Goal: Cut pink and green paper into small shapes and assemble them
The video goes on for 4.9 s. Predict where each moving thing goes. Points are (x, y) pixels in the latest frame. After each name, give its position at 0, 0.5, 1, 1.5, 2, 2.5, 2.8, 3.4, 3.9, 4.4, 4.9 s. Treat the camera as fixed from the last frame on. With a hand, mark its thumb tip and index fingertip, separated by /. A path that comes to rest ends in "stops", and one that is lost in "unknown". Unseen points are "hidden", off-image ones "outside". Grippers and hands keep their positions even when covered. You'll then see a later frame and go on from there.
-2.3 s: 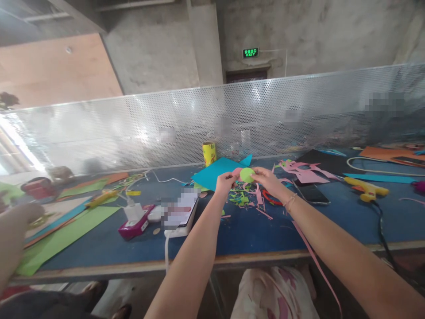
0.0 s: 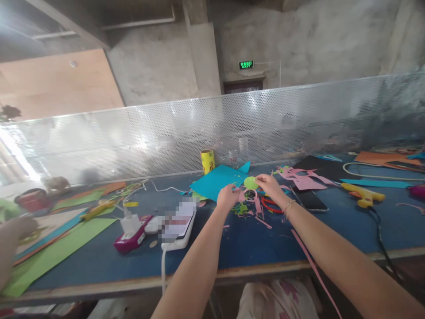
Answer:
green paper circle: (250, 183) (235, 184) (229, 182) (227, 180) (229, 179) (236, 181) (244, 183) (244, 187) (245, 188) (242, 182) (238, 181)
pink paper circle: (240, 195) (235, 202) stops
red-handled scissors: (269, 204) (270, 204) (260, 199) (247, 193) (249, 194) (250, 187) (250, 183) (252, 186) stops
left hand: (239, 190)/(239, 190) (237, 187)/(234, 188) (231, 181)/(229, 182) (230, 178)/(228, 179) (231, 179)/(229, 178) (238, 185)/(230, 173) (248, 190)/(239, 176) (248, 188)/(244, 189) (247, 185)/(244, 187) (245, 184)/(239, 187) (242, 182)/(240, 183)
right hand: (254, 182)/(254, 182) (265, 198)/(266, 194) unknown

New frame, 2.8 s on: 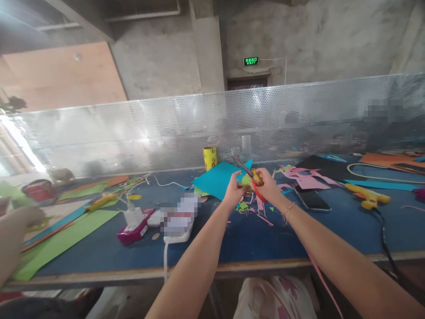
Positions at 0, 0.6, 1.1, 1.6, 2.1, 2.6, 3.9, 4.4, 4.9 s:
green paper circle: (246, 180) (247, 184) (248, 185) (245, 179) (241, 178) (228, 171) stops
red-handled scissors: (253, 180) (256, 183) (258, 184) (259, 183) (259, 183) (249, 188) stops
left hand: (251, 187)/(242, 172) (251, 185)/(247, 185) (250, 182)/(247, 183) (248, 180)/(242, 183) (245, 179)/(243, 179) (233, 171)/(229, 173) (232, 170)/(230, 173) (232, 171)/(230, 172) (235, 172)/(232, 175)
right hand: (250, 184)/(254, 175) (251, 183)/(255, 177) (250, 184)/(255, 179) (250, 182)/(256, 176) (248, 180)/(255, 177) (241, 186)/(246, 187) (240, 188)/(246, 190) (239, 190)/(246, 189) (242, 187)/(250, 189)

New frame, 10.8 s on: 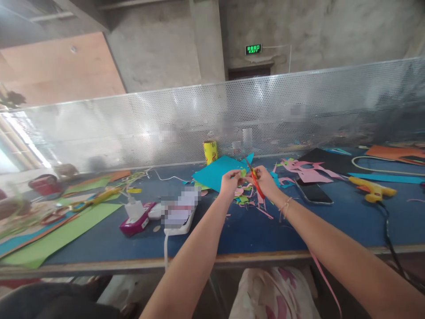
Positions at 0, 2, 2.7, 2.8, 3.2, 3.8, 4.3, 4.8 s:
green paper circle: (242, 174) (235, 168) (234, 168) (233, 168) stops
left hand: (244, 172)/(243, 172) (236, 166)/(236, 171) (235, 166)/(235, 171) (235, 166)/(235, 171) (233, 165)/(233, 171) (236, 168)/(233, 166) stops
right hand: (245, 178)/(254, 173) (244, 180)/(251, 181) (243, 179)/(252, 183) (243, 179)/(252, 183) (244, 180)/(252, 180) (242, 179)/(251, 184) (243, 178)/(251, 185) unknown

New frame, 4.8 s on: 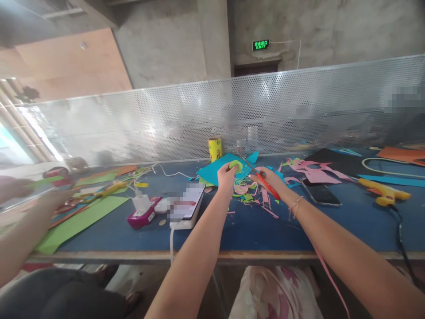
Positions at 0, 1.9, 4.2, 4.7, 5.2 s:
green paper circle: (235, 167) (237, 167) (256, 191) stops

